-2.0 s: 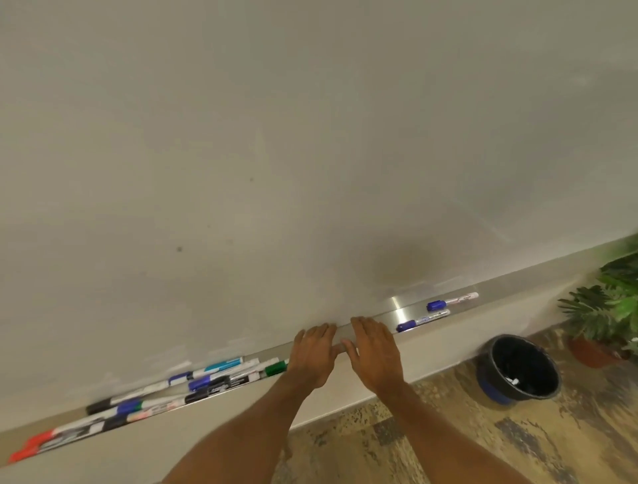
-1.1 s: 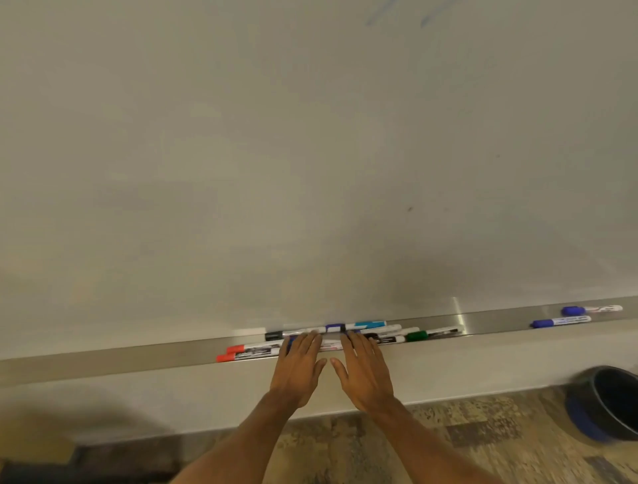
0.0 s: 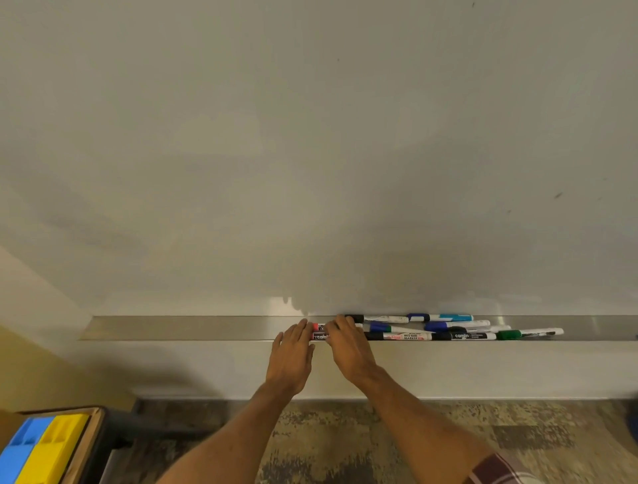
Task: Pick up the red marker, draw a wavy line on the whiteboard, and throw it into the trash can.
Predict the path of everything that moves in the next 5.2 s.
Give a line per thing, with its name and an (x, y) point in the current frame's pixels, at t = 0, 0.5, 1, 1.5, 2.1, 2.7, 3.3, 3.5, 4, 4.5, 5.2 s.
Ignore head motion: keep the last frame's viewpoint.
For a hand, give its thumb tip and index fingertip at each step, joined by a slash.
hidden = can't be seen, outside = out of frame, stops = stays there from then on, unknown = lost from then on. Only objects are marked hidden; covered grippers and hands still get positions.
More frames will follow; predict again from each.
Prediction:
red marker with black label: (327, 327) (327, 327) (336, 327) (376, 311) (443, 276) outside outside outside outside (607, 46) (490, 123)
left hand: (311, 341)/(310, 317) (312, 340)/(313, 315) (319, 350)/(325, 330) (340, 334)/(347, 315) (378, 284)/(384, 263) outside outside outside outside outside (435, 67)/outside
right hand: (329, 338)/(325, 320) (328, 335)/(324, 320) (329, 333)/(326, 316) (357, 312)/(354, 303) (418, 272)/(416, 260) outside outside outside outside outside (498, 119)/(480, 93)

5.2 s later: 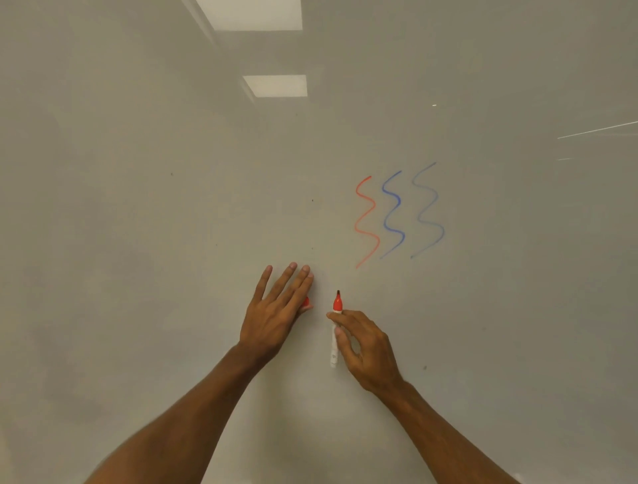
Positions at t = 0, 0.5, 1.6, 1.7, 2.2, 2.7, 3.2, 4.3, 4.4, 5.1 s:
red marker with black label: (336, 329) (314, 362) (316, 432) (315, 443) outside outside outside outside stops
left hand: (308, 301)/(307, 272) (283, 340)/(289, 316) (292, 464)/(299, 404) (292, 472)/(299, 416) outside outside outside outside outside outside
right hand: (336, 328)/(329, 314) (304, 362)/(302, 346) (301, 433)/(297, 427) (300, 442)/(295, 433) outside outside outside outside outside outside

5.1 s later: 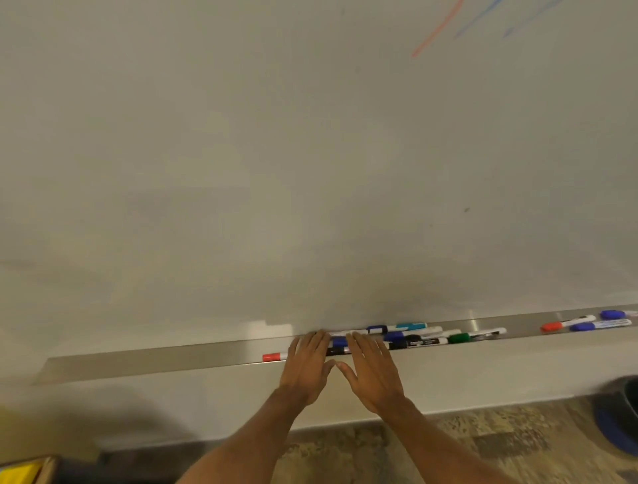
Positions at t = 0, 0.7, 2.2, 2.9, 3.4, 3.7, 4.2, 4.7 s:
red marker with long white barrel: (284, 355) (290, 355) (334, 320) (350, 330) (352, 342) (349, 338) (350, 329) (364, 329)
left hand: (333, 354)/(327, 330) (277, 354)/(276, 333) (285, 345)/(292, 331) (296, 358)/(303, 349) (295, 365)/(304, 359) (307, 371)/(307, 362) (294, 364)/(302, 358) (300, 352)/(302, 339)
right hand: (341, 356)/(350, 358) (289, 358)/(284, 341) (302, 322)/(307, 316) (326, 339)/(329, 328) (326, 345)/(328, 335) (331, 344)/(335, 334) (333, 342)/(328, 339) (321, 349)/(324, 318)

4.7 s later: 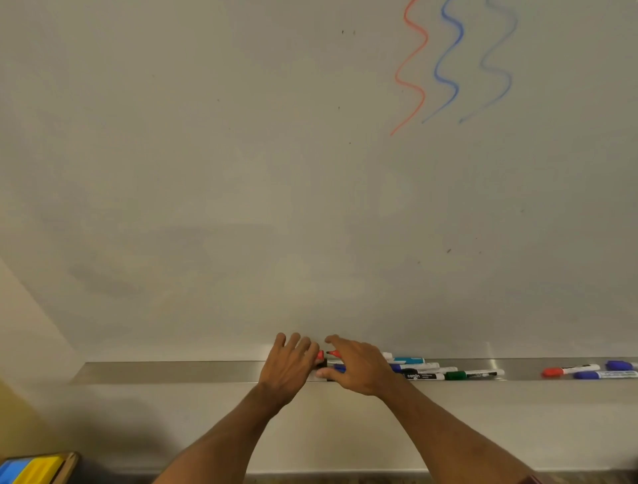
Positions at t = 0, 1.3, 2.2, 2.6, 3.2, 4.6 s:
red marker with long white barrel: (361, 355) (349, 86) (394, 48) (391, 96) (376, 179) (315, 292)
left hand: (301, 372)/(303, 359) (304, 60)/(289, 3) (298, 56)/(286, 2) (299, 57)/(288, 7) (304, 72)/(294, 22) (282, 288)/(294, 263)
right hand: (318, 366)/(323, 341) (356, 98)/(359, 53) (383, 21)/(389, 12) (386, 72)/(388, 65) (368, 161)/(370, 152) (309, 294)/(298, 285)

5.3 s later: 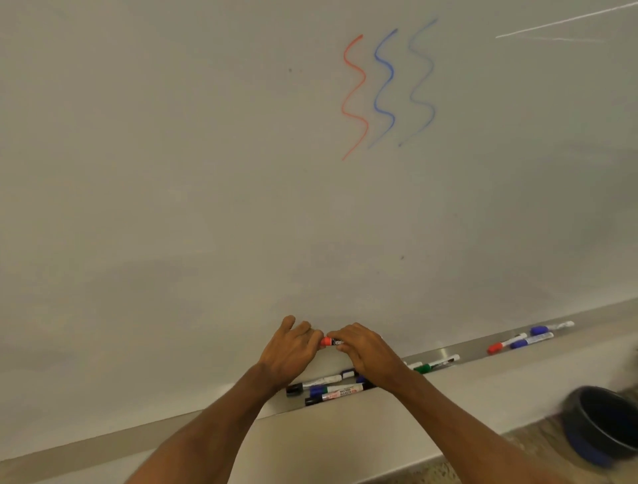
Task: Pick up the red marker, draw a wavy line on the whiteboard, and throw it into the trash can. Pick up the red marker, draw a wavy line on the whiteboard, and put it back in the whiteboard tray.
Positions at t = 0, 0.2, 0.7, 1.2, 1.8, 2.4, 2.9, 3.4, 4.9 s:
red marker with long white barrel: (346, 343) (386, 345) (534, 379) outside outside outside outside outside hidden
left hand: (310, 352)/(306, 348) (346, 354)/(349, 344) (508, 392)/(491, 363) outside/(636, 371) outside outside outside outside outside/(636, 311)
right hand: (336, 343)/(327, 334) (377, 345)/(370, 342) (524, 397)/(522, 378) outside outside outside outside outside outside

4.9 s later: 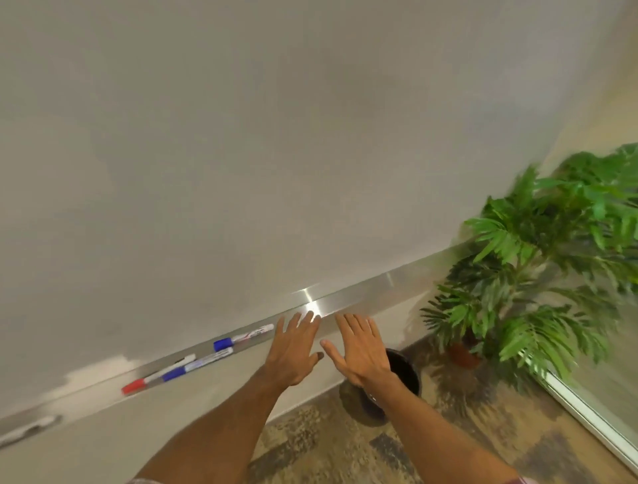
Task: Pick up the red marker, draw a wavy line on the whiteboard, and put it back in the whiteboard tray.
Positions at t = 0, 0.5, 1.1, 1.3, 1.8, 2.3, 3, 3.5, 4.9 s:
left hand: (326, 349)/(317, 314) (224, 392)/(201, 360) outside outside outside outside outside outside outside
right hand: (323, 338)/(337, 315) (214, 396)/(226, 353) outside outside outside outside outside outside outside

